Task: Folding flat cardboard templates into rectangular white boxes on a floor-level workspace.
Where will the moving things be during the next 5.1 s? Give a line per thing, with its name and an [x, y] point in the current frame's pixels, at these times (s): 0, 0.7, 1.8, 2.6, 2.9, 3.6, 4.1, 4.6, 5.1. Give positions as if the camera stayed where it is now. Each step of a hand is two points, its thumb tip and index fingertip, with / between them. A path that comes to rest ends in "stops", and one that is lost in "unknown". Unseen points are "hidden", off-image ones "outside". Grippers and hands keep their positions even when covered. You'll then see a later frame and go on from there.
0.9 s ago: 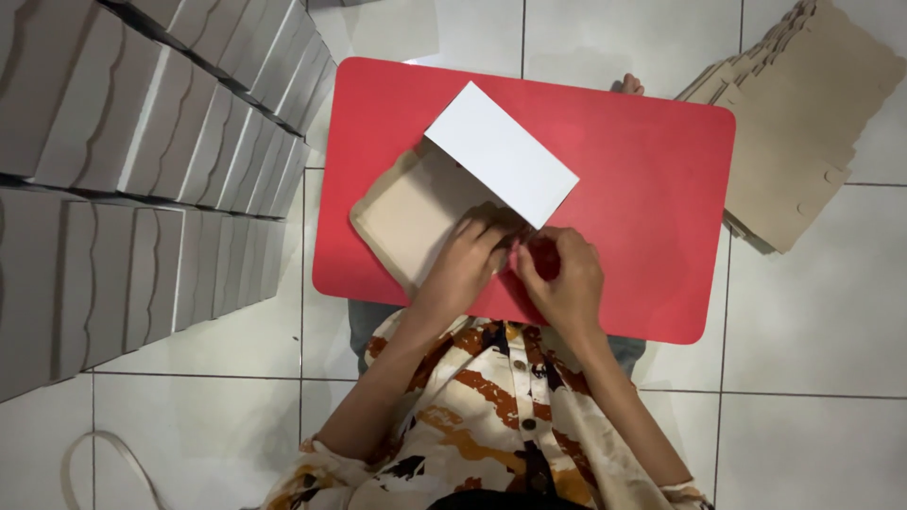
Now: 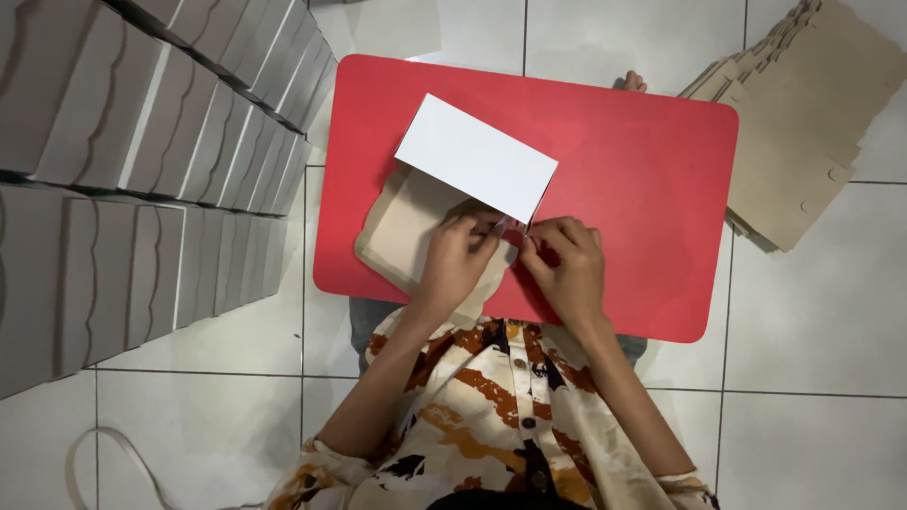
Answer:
white cardboard box: [456, 195] [459, 197] [467, 172] [500, 166] [500, 160] [555, 179] [544, 191] [547, 189] [552, 201]
left hand: [500, 234]/[497, 222] [498, 262]/[495, 255] [478, 267]/[486, 252] [489, 252]/[544, 222] [493, 254]/[555, 219] [506, 263]/[492, 190] [498, 262]/[478, 178] [476, 204]/[485, 167] [481, 229]/[497, 191]
right hand: [526, 239]/[527, 239] [513, 242]/[523, 240] [497, 274]/[497, 280] [541, 243]/[544, 253] [545, 235]/[541, 246] [527, 264]/[539, 259] [493, 287]/[500, 272] [524, 285]/[642, 194] [504, 286]/[588, 180]

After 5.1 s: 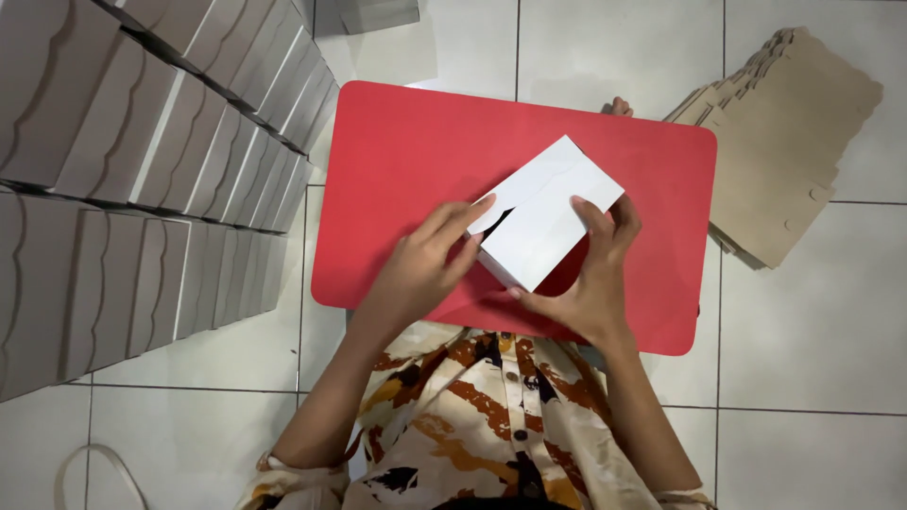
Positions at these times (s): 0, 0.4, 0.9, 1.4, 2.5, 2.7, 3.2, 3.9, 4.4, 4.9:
white cardboard box: [544, 215] [545, 211] [543, 203] [546, 201] [498, 246] [487, 249] [471, 231] [455, 71] outside outside
left hand: [476, 242]/[492, 206] [476, 234]/[488, 198] [476, 229]/[489, 195] [521, 268]/[489, 193] [552, 298]/[589, 230] [526, 312]/[574, 264] [444, 267]/[403, 220] [421, 102]/[387, 63] outside outside
right hand: [499, 297]/[577, 195] [501, 283]/[573, 190] [500, 276]/[564, 191] [501, 269]/[586, 198] [608, 279]/[596, 233] [608, 258]/[600, 228] [534, 239]/[541, 200] [513, 70]/[517, 51] outside outside

